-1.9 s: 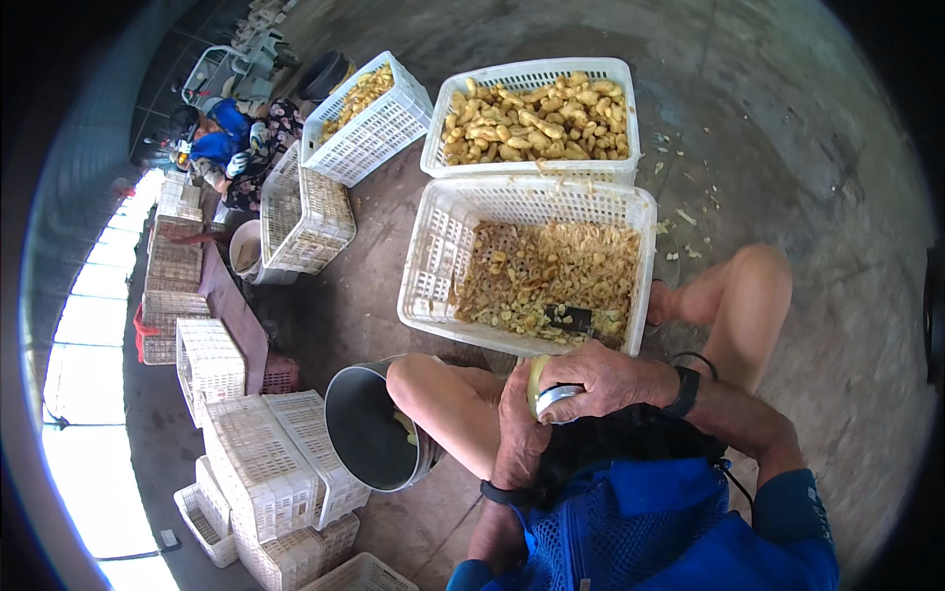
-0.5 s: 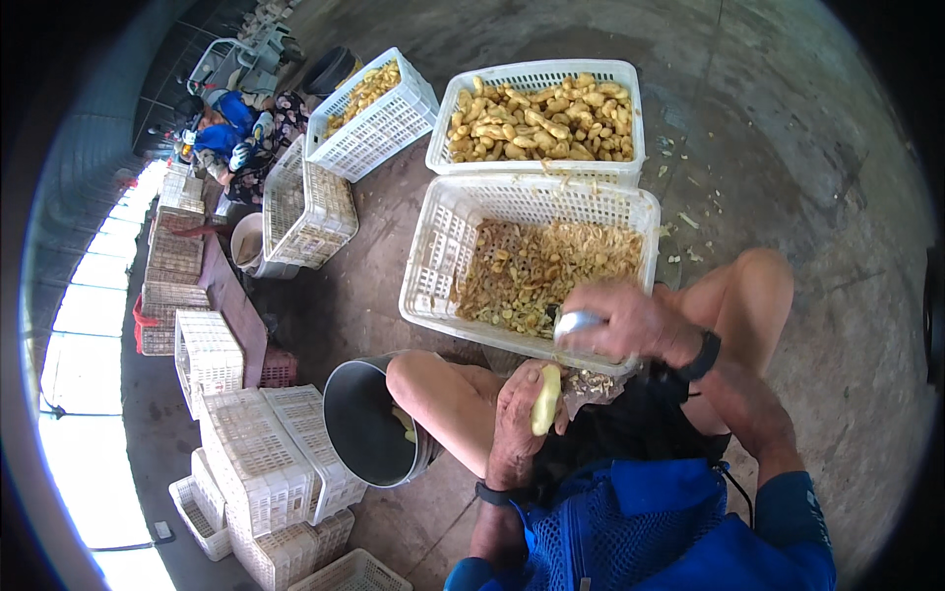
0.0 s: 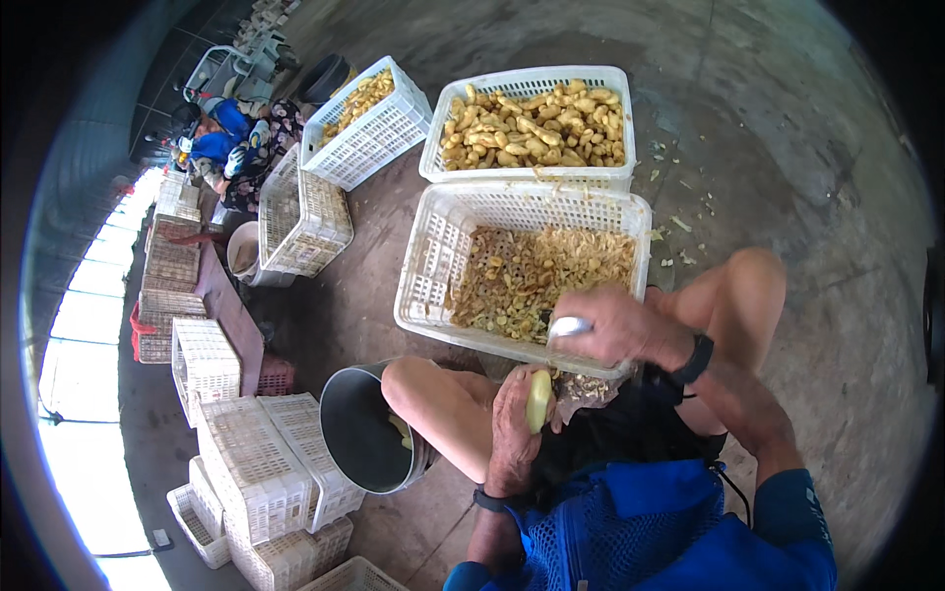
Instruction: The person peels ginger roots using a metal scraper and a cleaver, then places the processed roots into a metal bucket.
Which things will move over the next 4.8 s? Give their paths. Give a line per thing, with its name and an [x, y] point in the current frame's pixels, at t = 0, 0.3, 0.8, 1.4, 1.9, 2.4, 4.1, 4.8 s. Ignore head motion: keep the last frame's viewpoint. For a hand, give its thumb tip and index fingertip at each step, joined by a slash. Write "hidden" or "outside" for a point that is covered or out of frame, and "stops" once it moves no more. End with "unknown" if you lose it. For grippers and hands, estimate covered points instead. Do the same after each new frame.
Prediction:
small peeled ginger root: [539, 400] [540, 406] [538, 399] [541, 403] [522, 389] [501, 369] [524, 388] [522, 441]
round metal scraper: [570, 329] [556, 389] [560, 355] [577, 315] [584, 310] [565, 413] [572, 346] [605, 319]
left hand: [519, 375]/[549, 373] [530, 374]/[550, 369] [516, 369]/[551, 377] [522, 366]/[558, 383] [495, 363]/[541, 364] [468, 355]/[509, 335] [531, 405]/[543, 379] [519, 463]/[549, 436]
right hand: [555, 351]/[562, 331] [546, 400]/[548, 380] [548, 364]/[552, 342] [561, 321]/[569, 297] [567, 307]/[578, 300] [535, 411]/[547, 408] [557, 359]/[555, 333] [589, 322]/[583, 301]

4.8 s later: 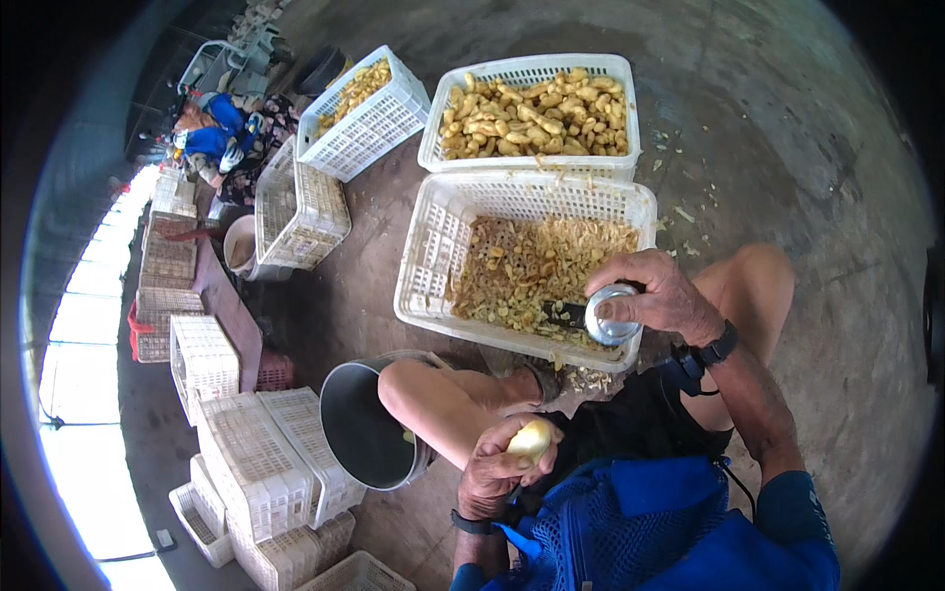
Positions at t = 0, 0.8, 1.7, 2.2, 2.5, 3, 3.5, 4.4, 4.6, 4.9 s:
small peeled ginger root: [529, 439] [535, 418] [517, 395] [510, 381] [510, 394] [516, 431] [530, 441] [495, 379] [496, 375] [501, 368]
round metal scraper: [613, 313] [564, 385] [568, 318] [558, 323] [556, 345] [556, 355] [569, 342] [576, 353] [573, 310] [576, 325]
left hand: [525, 462]/[556, 433] [550, 420]/[538, 395] [493, 384]/[533, 389] [487, 368]/[526, 364] [487, 370]/[525, 384] [488, 405]/[538, 412] [549, 443]/[556, 429] [474, 366]/[507, 371] [474, 365]/[503, 360] [480, 365]/[500, 352]
right hand: [597, 317]/[590, 294] [549, 394]/[545, 371] [560, 315]/[566, 305] [547, 317]/[548, 311] [539, 342]/[538, 328] [541, 370]/[535, 343] [549, 355]/[547, 327] [560, 349]/[567, 337] [560, 305]/[570, 293] [574, 318]/[578, 311]

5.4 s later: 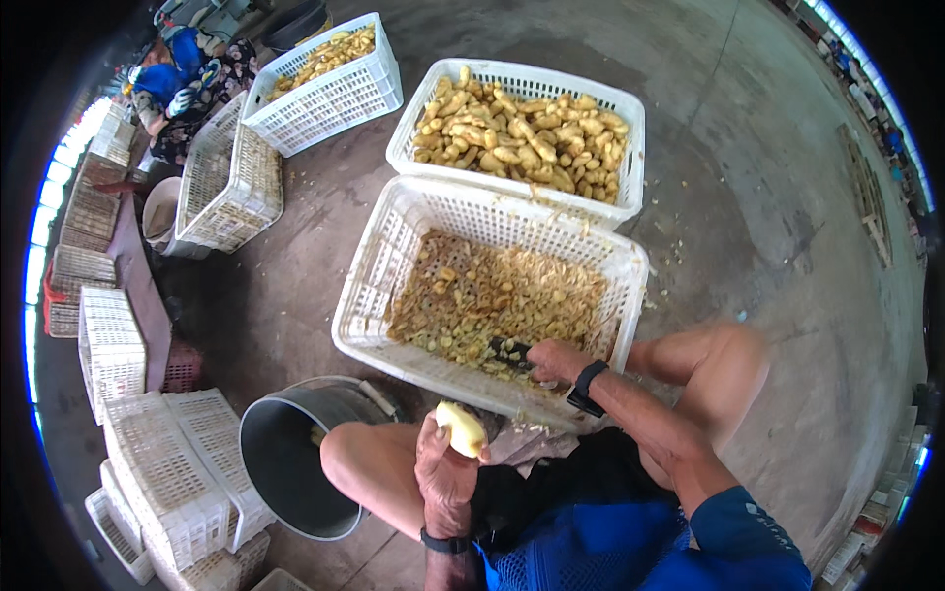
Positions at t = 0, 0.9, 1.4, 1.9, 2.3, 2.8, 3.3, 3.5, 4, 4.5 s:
small peeled ginger root: [461, 428] [453, 407] [483, 421] [499, 412] [531, 413] [529, 482] [509, 455] [512, 456] [570, 461] [549, 449]
dark steel cleaver: [511, 352] [512, 353] [516, 349] [536, 346] [541, 453] [545, 393] [565, 438] [595, 370] [617, 378] [630, 379]
left hand: [439, 432]/[450, 412] [441, 420]/[441, 398] [463, 433]/[479, 398] [505, 430]/[487, 403] [537, 452]/[505, 420] [534, 508]/[502, 467] [516, 480]/[492, 440] [516, 482]/[500, 424] [554, 475]/[587, 458] [551, 459]/[546, 419]
right hand: [539, 372]/[544, 364] [547, 374]/[551, 369] [548, 374]/[553, 369] [557, 387]/[560, 365] [567, 450]/[574, 424] [563, 416]/[571, 397] [578, 443]/[588, 420] [574, 421]/[570, 421] [585, 432]/[568, 426] [572, 451]/[567, 422]

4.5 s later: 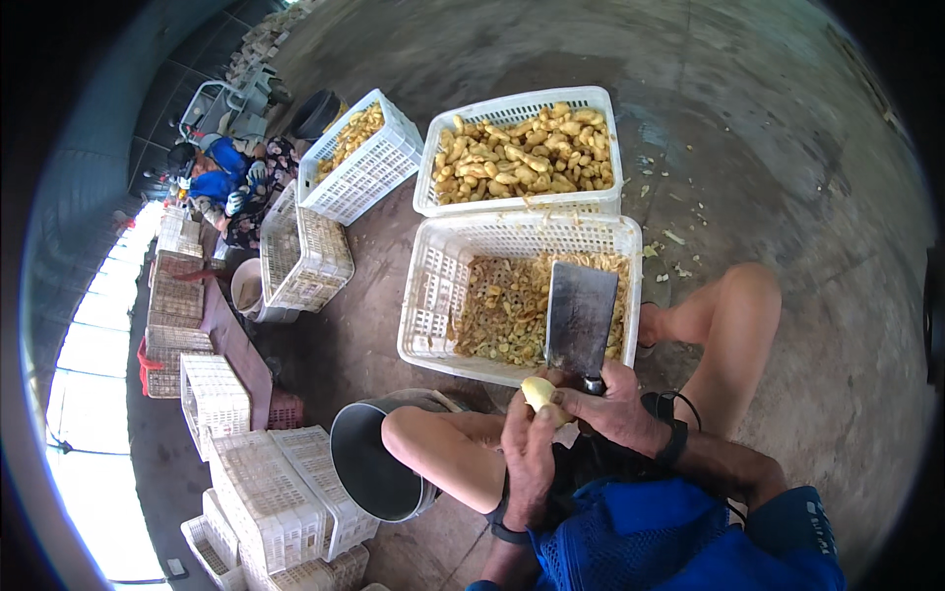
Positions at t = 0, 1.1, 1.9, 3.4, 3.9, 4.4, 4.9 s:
small peeled ginger root: [542, 397] hidden [523, 428] [505, 416] [354, 446] hidden hidden
dark steel cleaver: [580, 319] [540, 406] [546, 384] [538, 350] [550, 348] [558, 347] [565, 346]
left hand: [541, 405]/[543, 376] [547, 429]/[533, 408] [536, 434]/[519, 407] [523, 418]/[499, 400] [370, 444]/[356, 442] [391, 328]/[382, 310] [416, 249]/[415, 247]
right hand: [557, 396]/[556, 373] [584, 402]/[573, 377] [594, 397]/[589, 383] [592, 403]/[574, 376] [601, 374]/[593, 349] [577, 342]/[577, 337] [526, 283]/[534, 283]

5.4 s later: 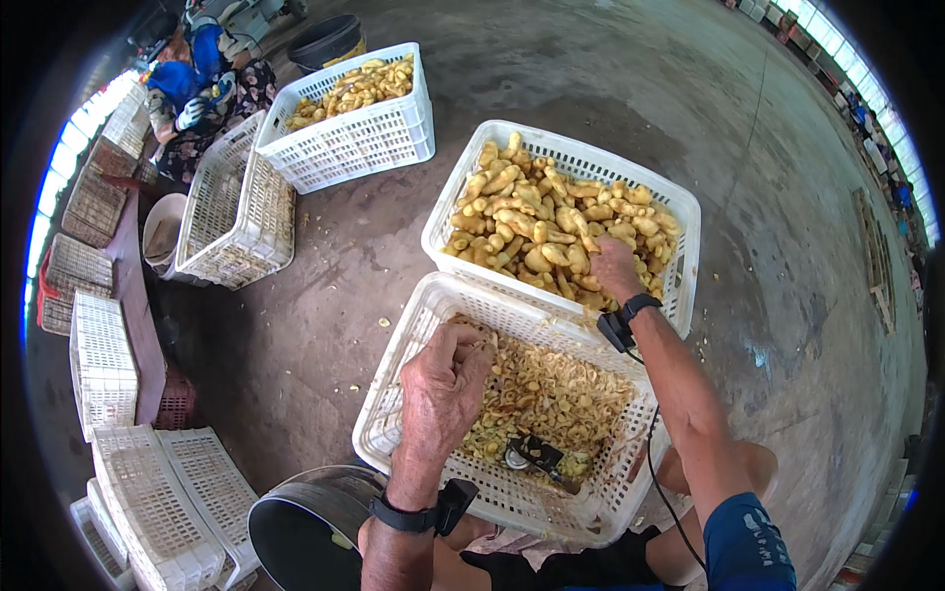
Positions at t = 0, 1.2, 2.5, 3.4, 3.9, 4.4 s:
large branched ginger root: [582, 232] [552, 467] [526, 502] [451, 451] [377, 409] [386, 409]
left hand: [478, 352]/[475, 342] [532, 442]/[544, 444] [523, 506]/[532, 494] [416, 427]/[458, 409] [334, 410]/[358, 393] [331, 384]/[380, 377]
right hand: [590, 252]/[597, 251] [561, 465]/[561, 424] [560, 465]/[544, 409] [545, 440]/[538, 424] [564, 456]/[564, 452] [561, 473]/[566, 469]

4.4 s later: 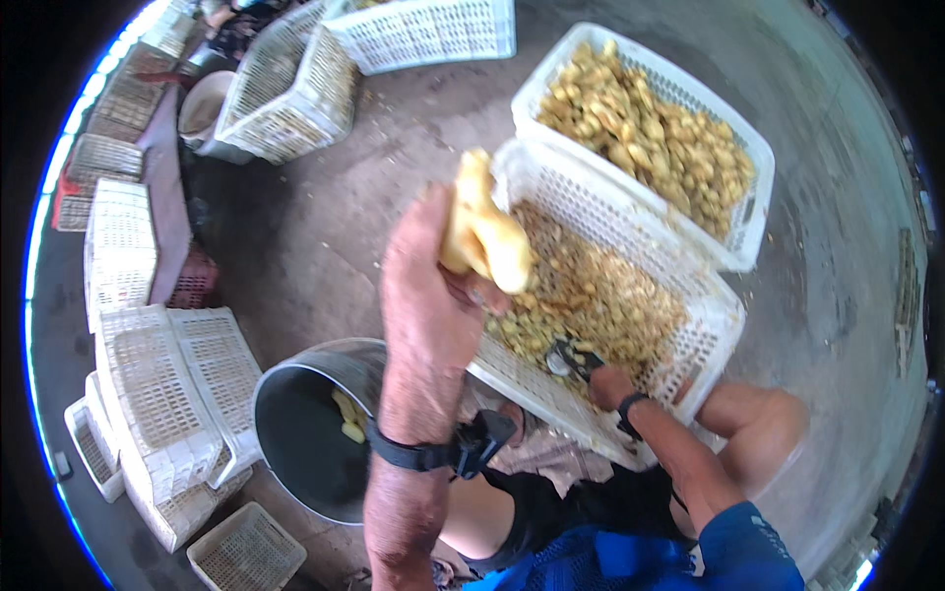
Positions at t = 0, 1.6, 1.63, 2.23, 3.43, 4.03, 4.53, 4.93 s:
round metal scraper: [558, 361] [589, 326] [599, 322] [662, 328] [674, 370] [722, 333] [696, 382] [718, 375]
large branched ginger root: [483, 229] [465, 247] [472, 255] [598, 334] [602, 378] [593, 358] [594, 353] [592, 361]
left hand: [425, 185]/[480, 194] [399, 197]/[466, 197] [412, 201]/[476, 205] [589, 270]/[607, 282] [602, 320]/[593, 310] [584, 320]/[574, 305] [577, 304]/[585, 317] [589, 313]/[598, 327]
right hand: [595, 391]/[600, 387] [608, 342]/[610, 336] [620, 340]/[621, 333] [671, 322]/[664, 293] [666, 347]/[673, 323] [687, 326]/[698, 300] [676, 368]/[682, 337] [682, 374]/[688, 333]

